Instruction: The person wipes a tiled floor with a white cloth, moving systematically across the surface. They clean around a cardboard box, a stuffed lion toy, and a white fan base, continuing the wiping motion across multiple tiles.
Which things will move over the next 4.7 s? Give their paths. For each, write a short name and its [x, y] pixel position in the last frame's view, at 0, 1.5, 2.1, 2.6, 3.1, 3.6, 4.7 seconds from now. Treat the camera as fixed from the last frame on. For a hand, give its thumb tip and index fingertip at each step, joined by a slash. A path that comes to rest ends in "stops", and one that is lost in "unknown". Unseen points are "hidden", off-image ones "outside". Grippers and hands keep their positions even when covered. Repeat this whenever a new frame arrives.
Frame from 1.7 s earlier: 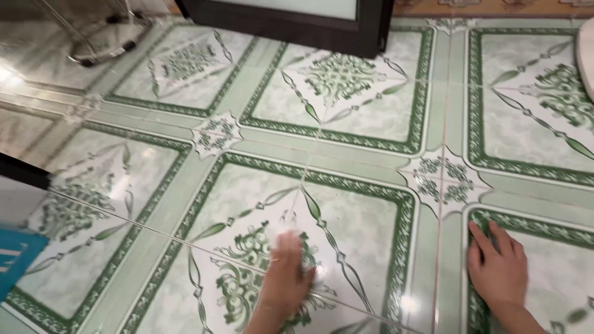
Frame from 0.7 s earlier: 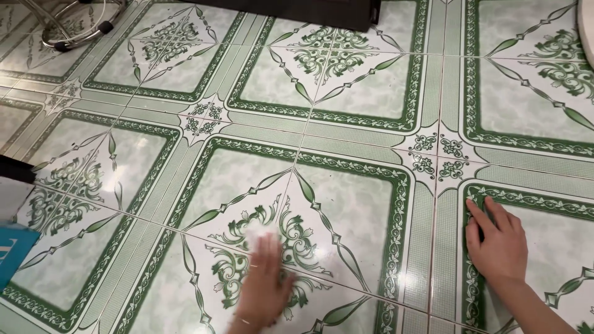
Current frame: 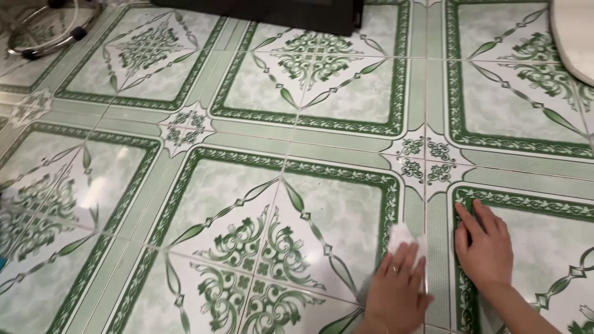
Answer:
white cloth: [405, 239] [376, 186] [358, 207] [249, 198] [377, 147] [366, 192] [411, 251]
left hand: [435, 297]/[425, 257] [417, 233]/[395, 196] [380, 247]/[373, 217] [282, 220]/[261, 199] [414, 182]/[390, 154] [379, 233]/[375, 208] [429, 319]/[427, 273]
right hand: [465, 225]/[458, 207] [467, 230]/[460, 209] [467, 235]/[461, 211] [466, 229]/[460, 205] [463, 228]/[458, 205] [473, 234]/[467, 210] [456, 240]/[449, 213]

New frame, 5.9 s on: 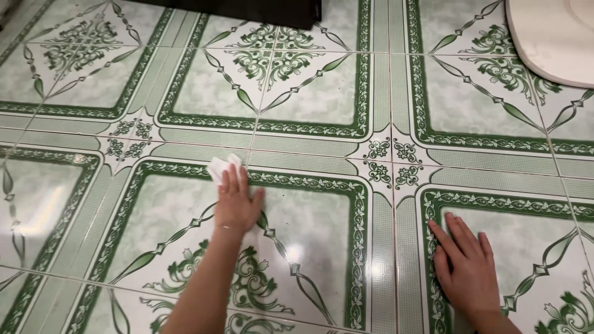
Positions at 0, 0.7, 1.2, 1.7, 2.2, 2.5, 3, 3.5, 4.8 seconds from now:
white cloth: [225, 168] [387, 186] [382, 216] [229, 214] [273, 260] [395, 293] [451, 257] [484, 184] outside
left hand: [264, 185]/[244, 166] [422, 230]/[405, 195] [411, 264]/[396, 225] [261, 242]/[244, 215] [306, 315]/[292, 269] outside/[414, 322] [473, 323]/[468, 278] [511, 233]/[494, 197] outside
right hand: [439, 250]/[432, 222] [446, 255]/[438, 225] [449, 253]/[442, 224] [451, 257]/[442, 228] [451, 256]/[441, 227] [455, 260]/[447, 234] outside outside outside

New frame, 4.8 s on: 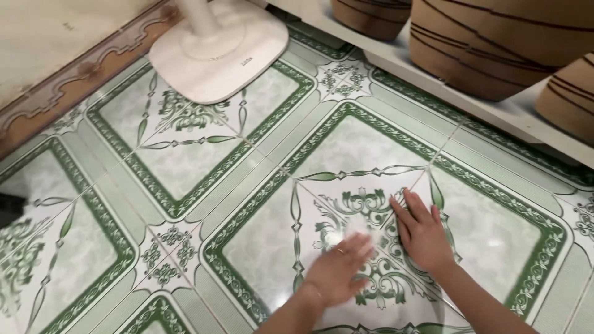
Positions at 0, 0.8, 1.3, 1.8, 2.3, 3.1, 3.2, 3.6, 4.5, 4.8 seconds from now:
white cloth: [360, 232] [260, 146] [332, 208] [311, 205] [256, 157] [317, 261] [318, 260] [225, 198] [254, 255] [179, 223]
left hand: [369, 276]/[373, 246] [285, 161]/[272, 147] [361, 248]/[348, 216] [331, 238]/[328, 213] [282, 173]/[270, 157] [332, 312]/[336, 279] [325, 304]/[331, 272] [254, 217]/[242, 197] [275, 293]/[270, 263] [212, 238]/[196, 220]
right hand: [400, 224]/[392, 201] [409, 220]/[399, 199] [408, 223]/[398, 201] [412, 226]/[403, 203] [409, 223]/[399, 201] [413, 225]/[403, 203] [413, 226]/[404, 204] [414, 228]/[404, 205] [418, 227]/[408, 205] [421, 233]/[409, 208]

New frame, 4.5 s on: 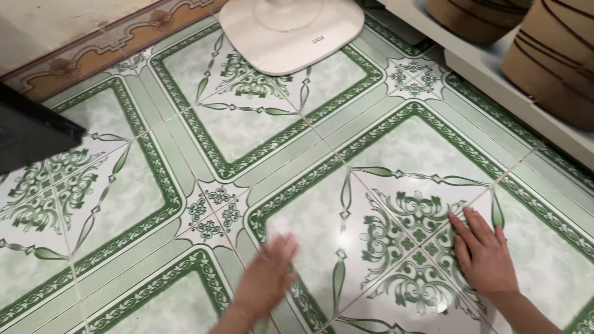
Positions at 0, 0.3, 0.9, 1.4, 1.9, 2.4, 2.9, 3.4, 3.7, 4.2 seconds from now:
white cloth: [280, 232] [211, 184] [311, 297] [356, 254] [474, 173] [446, 93] [400, 89] [448, 184] [322, 125] [366, 187]
left hand: [297, 274]/[295, 243] [241, 205]/[227, 184] [281, 304]/[309, 297] [362, 302]/[372, 277] [475, 220]/[484, 191] [461, 122]/[456, 97] [427, 121]/[415, 98] [466, 226]/[460, 200] [348, 149]/[336, 129] [398, 229]/[384, 196]
right hand: [457, 241]/[451, 216] [456, 247]/[448, 220] [463, 241]/[457, 215] [499, 222]/[512, 197] [515, 223]/[529, 199] [515, 218]/[528, 196] [511, 222]/[524, 198] [512, 225]/[524, 202] stops

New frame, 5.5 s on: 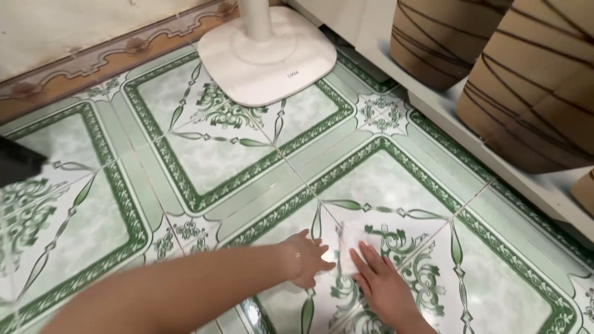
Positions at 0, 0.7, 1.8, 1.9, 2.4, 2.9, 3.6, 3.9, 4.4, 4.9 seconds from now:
white cloth: [357, 241] [375, 190] [374, 90] [348, 105] [342, 119] [295, 112] [364, 90] [328, 136] [298, 149] [198, 218]
left hand: [316, 285]/[335, 266] [274, 200]/[262, 175] [292, 170]/[254, 144] [291, 171]/[252, 144] [292, 173]/[249, 145] [289, 170]/[252, 143] [289, 168]/[253, 142] [290, 171]/[252, 142] [194, 186]/[172, 174] [165, 194]/[149, 188]
right hand: [354, 276]/[351, 251] [356, 210]/[367, 197] [373, 102]/[368, 91] [353, 118]/[346, 115] [344, 123]/[346, 119] [305, 128]/[287, 117] [366, 102]/[359, 91] [340, 155]/[327, 137] [311, 161]/[292, 155] [223, 207]/[195, 223]

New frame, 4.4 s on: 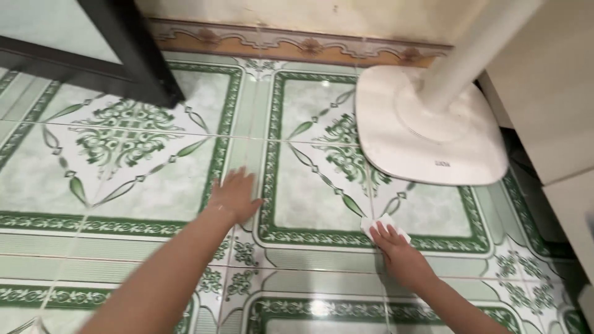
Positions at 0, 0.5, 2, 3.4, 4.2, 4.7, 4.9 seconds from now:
white cloth: [381, 228] [246, 233] [305, 146] [354, 235] [346, 169] [492, 259] [427, 236]
left hand: [263, 200]/[252, 173] [233, 187]/[225, 170] [237, 190]/[225, 169] [236, 194]/[224, 173] [238, 192]/[226, 172] [233, 196]/[219, 177] [279, 212]/[263, 189]
right hand: [387, 251]/[370, 230] [274, 240]/[239, 238] [312, 163]/[296, 151] [367, 260]/[345, 240] [351, 189]/[337, 172] [490, 282]/[485, 258] [425, 264]/[422, 231]

